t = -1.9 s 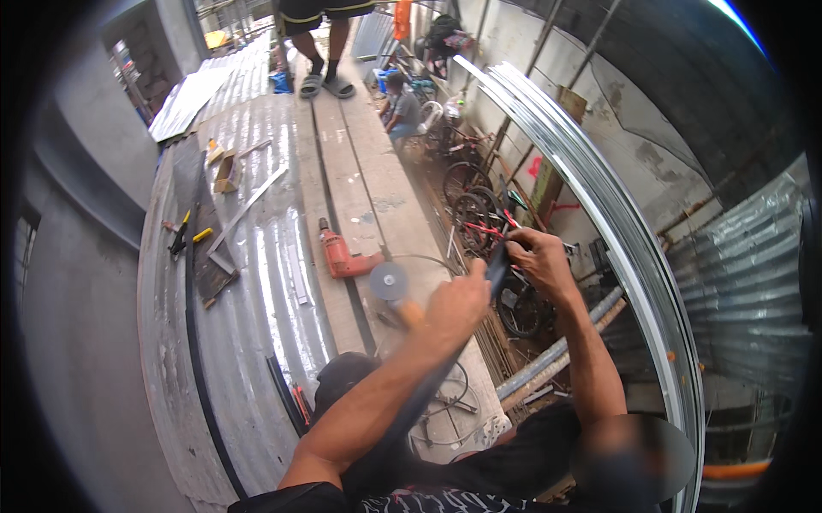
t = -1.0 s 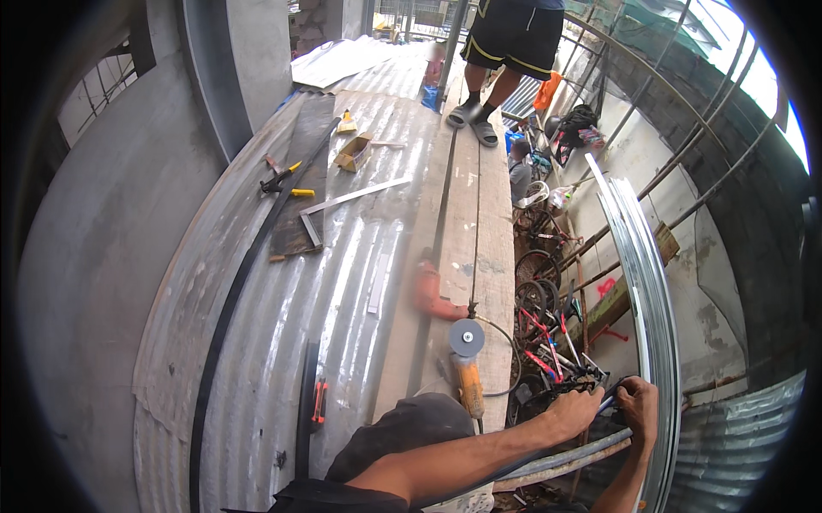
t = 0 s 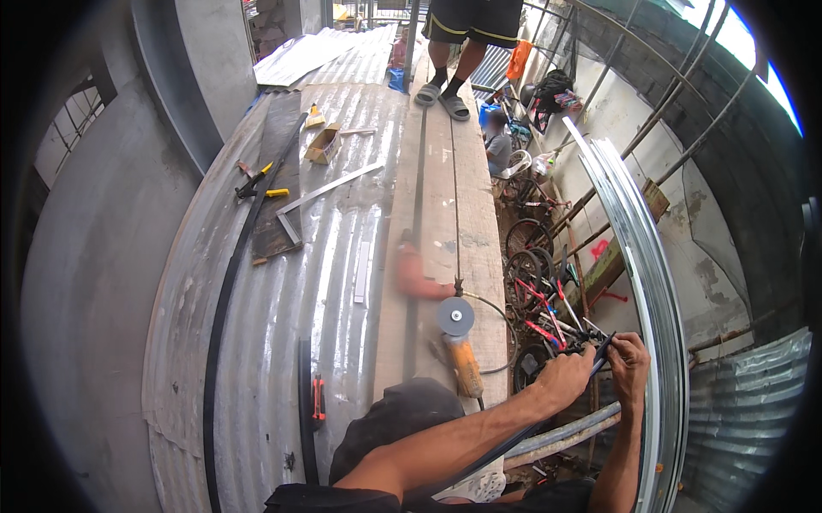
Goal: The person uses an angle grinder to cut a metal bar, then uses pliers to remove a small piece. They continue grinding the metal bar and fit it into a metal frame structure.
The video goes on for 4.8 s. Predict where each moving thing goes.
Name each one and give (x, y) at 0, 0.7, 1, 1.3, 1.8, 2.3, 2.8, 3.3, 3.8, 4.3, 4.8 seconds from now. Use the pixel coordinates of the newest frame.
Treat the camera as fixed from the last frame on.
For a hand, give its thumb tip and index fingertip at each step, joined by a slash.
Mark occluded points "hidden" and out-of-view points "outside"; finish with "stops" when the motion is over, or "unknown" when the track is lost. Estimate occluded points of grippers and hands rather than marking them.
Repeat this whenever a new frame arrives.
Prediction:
dark grey metal channel bar: (514, 440) (520, 424) (510, 440) (526, 436) (543, 428) (527, 421) (521, 446) (512, 445) (511, 433) (508, 438) (501, 448)
left hand: (586, 366)/(581, 359) (592, 370)/(584, 362) (597, 378)/(590, 369) (604, 375)/(597, 367) (593, 368)/(591, 361) (595, 365)/(585, 358) (590, 391)/(588, 382) (596, 387)/(589, 379) (594, 372)/(584, 366) (591, 378)/(583, 371) (591, 382)/(584, 376)
right hand: (611, 347)/(613, 342) (620, 341)/(622, 338) (627, 345)/(621, 350) (636, 342)/(631, 344) (630, 340)/(630, 342) (657, 347)/(657, 335) (626, 372)/(628, 368) (626, 361)/(632, 361) (628, 342)/(623, 347) (641, 339)/(636, 347) (623, 359)/(622, 353)

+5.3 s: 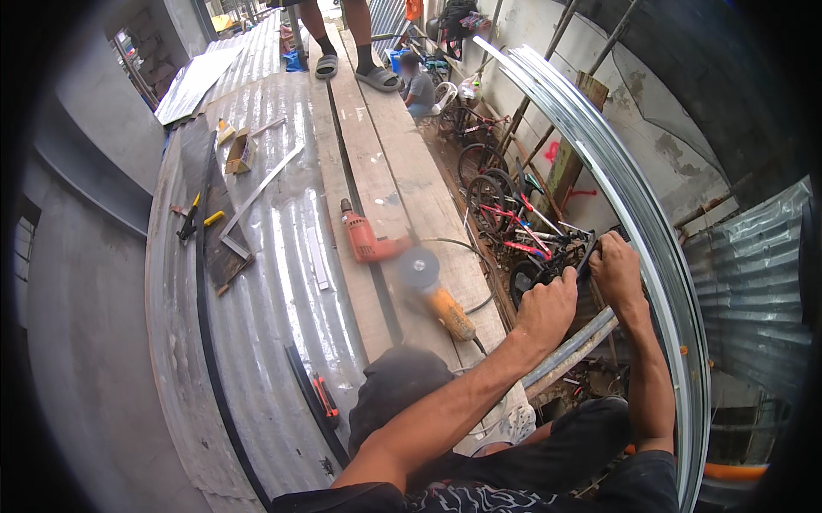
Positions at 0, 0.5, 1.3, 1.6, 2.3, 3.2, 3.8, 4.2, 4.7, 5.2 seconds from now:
dark grey metal channel bar: (527, 362) (501, 373) (543, 365) (546, 370) (527, 388) (539, 374) (551, 367) stops
left hand: (566, 286)/(563, 283) (566, 286)/(554, 278) (580, 302)/(572, 298) (581, 302)/(578, 295) (584, 310)/(575, 301) (594, 297)/(584, 287) (600, 295)/(591, 283) (601, 287)/(591, 276) (598, 295)/(588, 282) (596, 297)/(587, 284)
right hand: (597, 250)/(602, 249) (664, 219)/(660, 225) (607, 267)/(606, 273) (613, 263)/(610, 278) (645, 233)/(634, 249) (622, 256)/(615, 262) (625, 257)/(619, 255) (627, 242)/(623, 245) (626, 251)/(623, 256) (623, 258)/(624, 256)

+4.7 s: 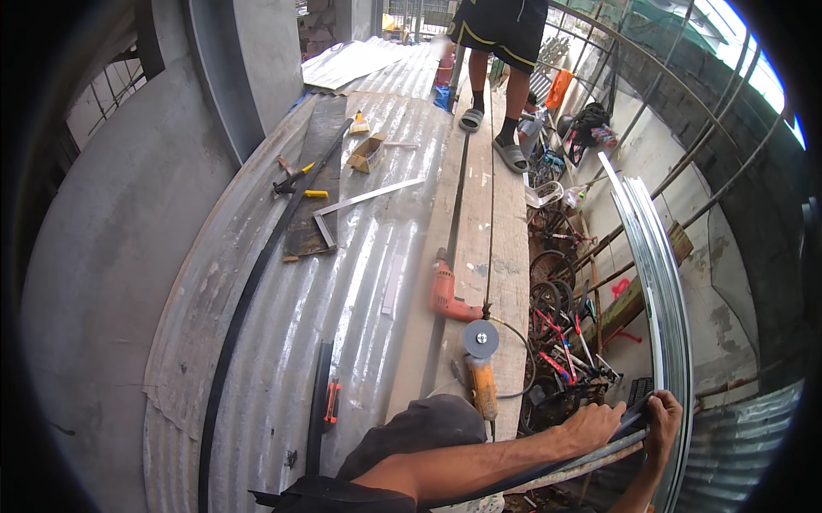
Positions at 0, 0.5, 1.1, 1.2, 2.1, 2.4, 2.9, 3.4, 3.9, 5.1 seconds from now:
dark grey metal channel bar: (546, 469) (546, 471) (544, 476) (551, 470) (545, 469) (545, 471) (544, 465) (548, 474) (557, 459) (522, 481)
right hand: (654, 397)/(650, 399) (649, 402)/(650, 400) (666, 392)/(659, 401) (662, 389)/(653, 401) (648, 392)/(643, 392) (654, 390)/(647, 390) (645, 392)/(643, 391) (650, 397)/(646, 402) (630, 393)/(625, 392) (660, 401)/(653, 399)

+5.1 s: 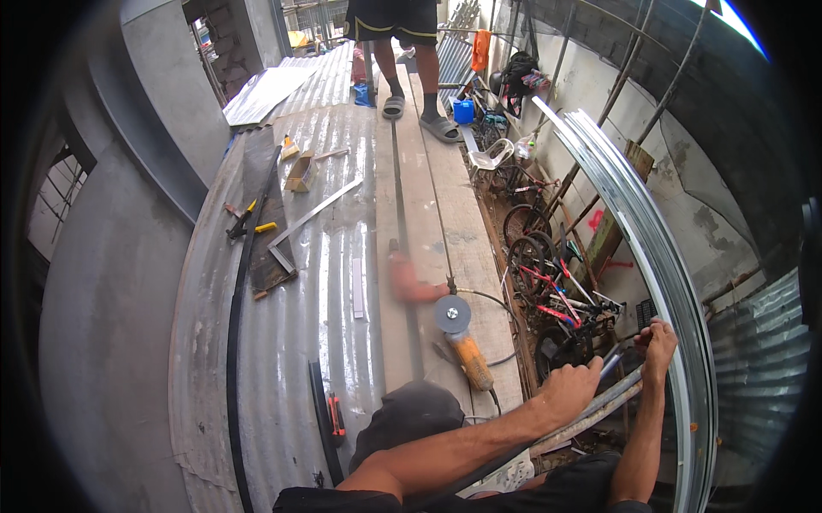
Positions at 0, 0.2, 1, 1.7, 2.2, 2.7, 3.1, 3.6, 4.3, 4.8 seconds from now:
dark grey metal channel bar: (527, 444) (521, 391) (597, 345) (609, 403) (623, 392) (651, 360) (671, 318) (717, 330) (708, 346) (644, 320)
yellow angle grinder: (465, 348) (465, 348) (465, 348) (460, 348) (404, 346) (272, 390) (283, 393) (288, 395) (284, 393) (275, 389)
left hand: (586, 377)/(587, 365) (593, 313)/(581, 303) (577, 266)/(582, 257) (466, 351)/(470, 347) (404, 353)/(406, 338) (291, 400)/(268, 389) (301, 408)/(279, 397) (308, 412)/(284, 399) (299, 404)/(276, 390) (548, 309)/(552, 297)
right hand: (654, 321)/(647, 321) (637, 312)/(620, 326) (548, 424)/(530, 401) (568, 430)/(560, 413) (582, 417)/(577, 396) (620, 380)/(611, 360) (624, 341)/(621, 328) (690, 350)/(678, 336) (692, 424)/(685, 405) (631, 469)/(615, 448)

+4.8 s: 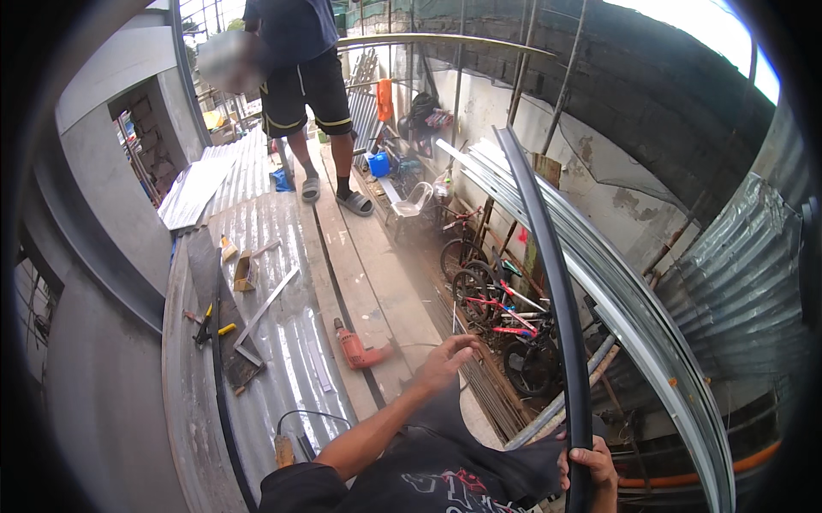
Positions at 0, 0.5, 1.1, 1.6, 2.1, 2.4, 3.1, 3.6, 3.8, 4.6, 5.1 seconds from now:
dark grey metal channel bar: (568, 327) (525, 278) (597, 172) (636, 10) outside outside outside outside outside hidden hidden
left hand: (470, 350)/(473, 338) (514, 216)/(520, 221) (480, 37)/(491, 38) outside outside outside (173, 55)/(181, 44) (368, 396)/(370, 391) (409, 395)/(413, 389) (414, 408)/(415, 403) (358, 432)/(360, 424)
right hand: (575, 450)/(560, 437) (559, 433)/(544, 409) (667, 384)/(696, 312) unknown

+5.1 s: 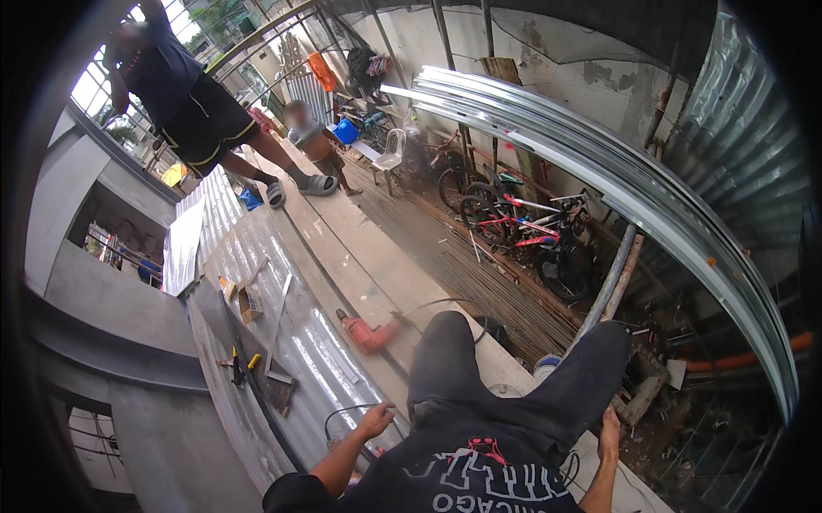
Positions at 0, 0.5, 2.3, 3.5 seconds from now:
left hand: (393, 414)/(394, 405) (403, 432)/(403, 425) (438, 493)/(423, 491) (422, 488)/(402, 489)
right hand: (611, 403)/(604, 398) (568, 447)/(554, 446) (491, 212)/(487, 201) (384, 313)/(373, 305)

